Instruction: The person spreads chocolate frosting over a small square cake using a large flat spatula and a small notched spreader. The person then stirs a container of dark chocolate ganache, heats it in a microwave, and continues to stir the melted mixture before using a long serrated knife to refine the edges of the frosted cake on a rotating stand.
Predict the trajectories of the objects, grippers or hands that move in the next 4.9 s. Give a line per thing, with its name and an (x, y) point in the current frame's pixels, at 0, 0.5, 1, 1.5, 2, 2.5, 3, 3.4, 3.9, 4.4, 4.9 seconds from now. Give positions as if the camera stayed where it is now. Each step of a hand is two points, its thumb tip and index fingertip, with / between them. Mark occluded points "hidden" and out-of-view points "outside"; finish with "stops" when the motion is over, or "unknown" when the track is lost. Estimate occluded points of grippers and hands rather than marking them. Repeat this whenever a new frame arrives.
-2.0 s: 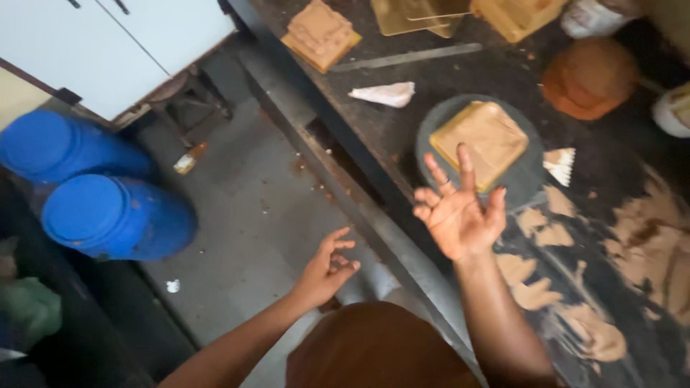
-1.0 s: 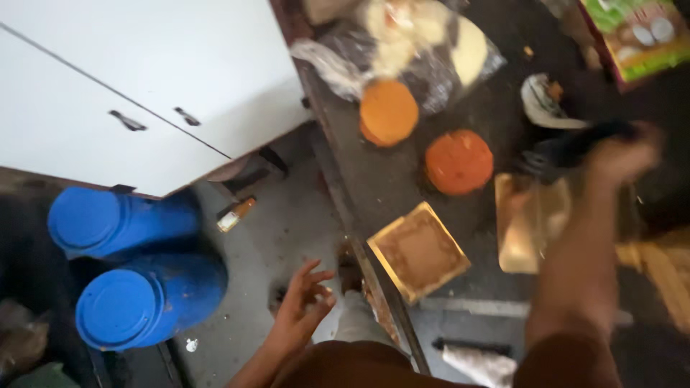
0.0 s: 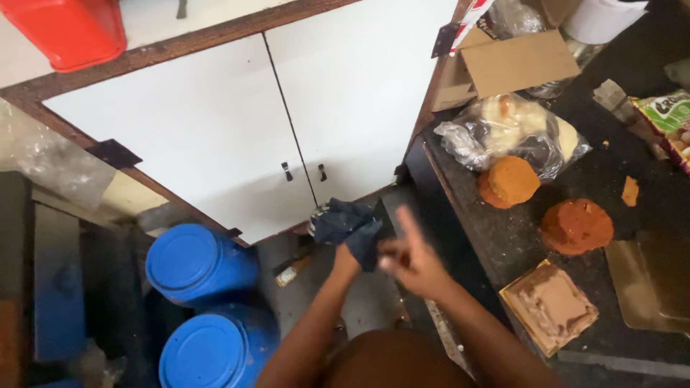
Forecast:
dark blue cloth with patterned edge: (347, 228) (372, 240) (358, 210) (379, 193) (369, 231) (427, 270) outside (681, 347) stops
left hand: (371, 223)/(379, 216) (383, 250)/(384, 242) (347, 177)/(364, 187) (340, 142)/(373, 164) (376, 183)/(393, 192) (547, 370)/(549, 322) outside outside outside outside outside
right hand: (385, 264)/(406, 212) (397, 239)/(409, 201) (371, 258)/(386, 215) (379, 259)/(393, 188) (358, 291)/(368, 246) (491, 347)/(524, 332) outside outside outside outside outside

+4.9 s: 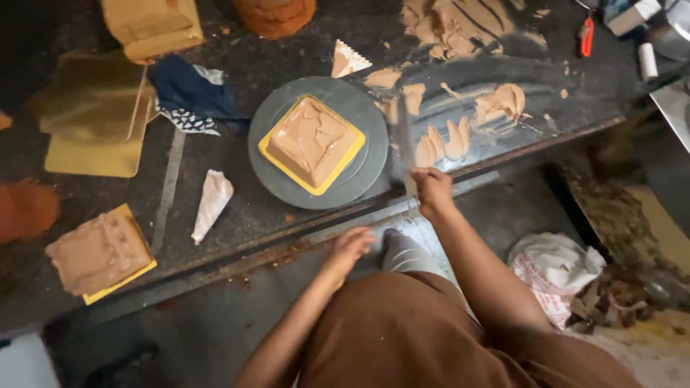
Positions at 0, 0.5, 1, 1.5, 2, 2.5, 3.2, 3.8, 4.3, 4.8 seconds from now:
long flat metal spatula: (406, 149) (491, 151) (369, 189) (355, 145) (329, 175) (327, 175) (298, 160) (335, 177) (353, 130) (338, 152)
round grey cake turntable: (318, 142) (318, 142) (318, 142) (318, 142) (286, 165) (266, 175) (214, 187) (214, 187) (214, 187) (250, 174)
smooth frosted square cake on yellow board: (312, 142) (312, 142) (312, 142) (312, 142) (290, 167) (273, 172) (223, 184) (223, 184) (223, 184) (241, 167)
left hand: (364, 236)/(370, 230) (397, 239)/(391, 243) (323, 267)/(327, 264) (246, 222)/(217, 213) (246, 216)/(245, 215) (269, 235)/(265, 232) (315, 243)/(326, 238) (303, 246)/(307, 256) (271, 214)/(268, 209) (269, 224)/(263, 225)
right hand: (414, 174)/(413, 171) (461, 195)/(472, 195) (463, 203)/(459, 191) (382, 202)/(381, 166) (358, 210)/(355, 189) (357, 205)/(352, 187) (306, 200)/(301, 199) (453, 166)/(464, 152) (361, 192)/(359, 155) (363, 190)/(361, 171)

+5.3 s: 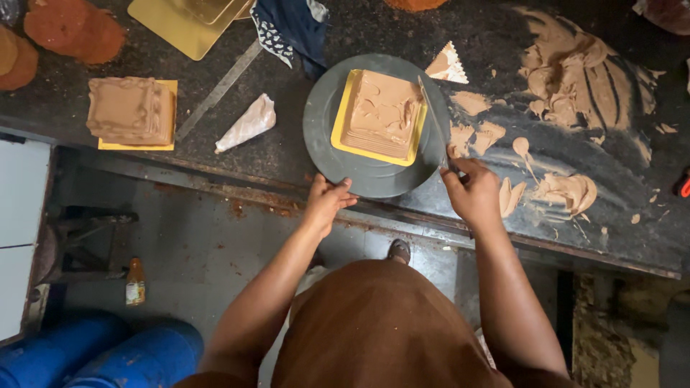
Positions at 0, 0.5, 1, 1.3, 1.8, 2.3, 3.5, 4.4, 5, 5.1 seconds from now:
long flat metal spatula: (436, 129) (407, 145) (600, 230) (522, 163) (462, 126) (444, 127) (452, 124) (455, 113) (401, 113) (375, 119)
round grey cake turntable: (376, 126) (386, 130) (386, 130) (386, 130) (386, 130) (393, 122) (378, 113) (392, 110) stops
smooth frosted square cake on yellow board: (379, 115) (409, 121) (409, 121) (409, 121) (409, 121) (390, 112) (375, 103) (388, 110) stops
left hand: (347, 181)/(340, 177) (349, 190)/(346, 195) (478, 246)/(455, 248) (441, 221)/(427, 229) (370, 165)/(358, 150) (361, 176)/(333, 154) (396, 194)/(395, 197) (350, 161)/(341, 154) (358, 169)/(347, 166) (373, 183)/(361, 177)
right hand: (444, 171)/(451, 154) (413, 166)/(407, 166) (625, 191)/(634, 181) (587, 208)/(595, 197) (460, 172)/(480, 140) (449, 170)/(456, 162) (507, 178)/(508, 169) (458, 156)/(466, 138) (418, 156)/(421, 151) (404, 154)/(398, 147)

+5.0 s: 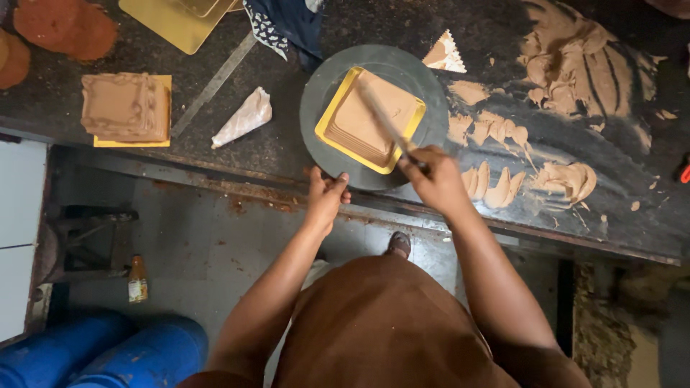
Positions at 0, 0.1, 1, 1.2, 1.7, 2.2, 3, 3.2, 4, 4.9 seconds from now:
long flat metal spatula: (386, 121) (360, 126) (459, 119) (448, 100) (434, 119) (419, 119) (561, 171) (514, 193) (433, 118) (405, 116)
round grey cake turntable: (374, 117) (372, 119) (372, 119) (372, 119) (383, 120) (380, 121) (386, 128) (386, 128) (366, 126) (368, 124)
smooth frosted square cake on yellow board: (370, 117) (371, 119) (371, 119) (371, 119) (385, 120) (383, 122) (391, 128) (391, 128) (373, 122) (375, 119)
left hand: (346, 176)/(335, 174) (361, 191)/(349, 185) (415, 188)/(412, 195) (422, 215)/(420, 199) (350, 175)/(333, 153) (359, 183)/(334, 155) (438, 225)/(424, 232) (432, 234)/(420, 233) (328, 171)/(316, 157) (336, 178)/(305, 144)
right hand: (404, 163)/(406, 157) (389, 161)/(384, 154) (454, 183)/(465, 148) (430, 167)/(453, 128) (443, 161)/(449, 154) (433, 162)/(437, 158) (536, 186)/(533, 182) (611, 191)/(614, 182) (437, 162)/(446, 149) (417, 156)/(420, 145)

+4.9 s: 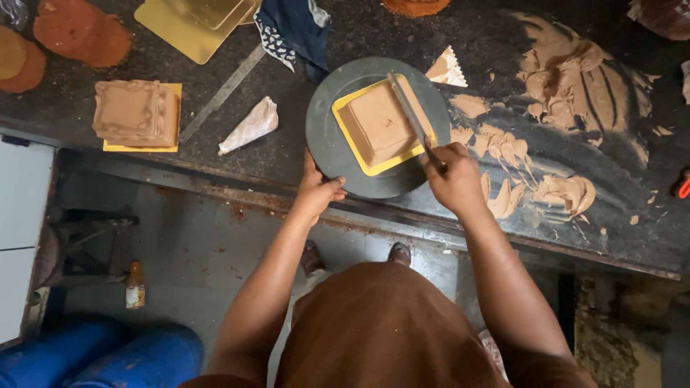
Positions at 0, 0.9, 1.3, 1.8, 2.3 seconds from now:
long flat metal spatula: (414, 121) (513, 232) (503, 138) (486, 106) (432, 91)
round grey cake turntable: (377, 127) (410, 133) (410, 133) (392, 131) (387, 120)
smooth frosted square cake on yellow board: (384, 123) (415, 125) (415, 125) (398, 119) (387, 108)
left hand: (342, 180)/(312, 145) (448, 242)/(433, 244) (445, 209)/(438, 204) (343, 163)/(338, 156) (346, 159)/(335, 148)
right hand: (424, 160)/(428, 150) (630, 182)/(629, 174) (470, 189)/(472, 160) (485, 162)/(491, 154) (443, 135)/(446, 127)

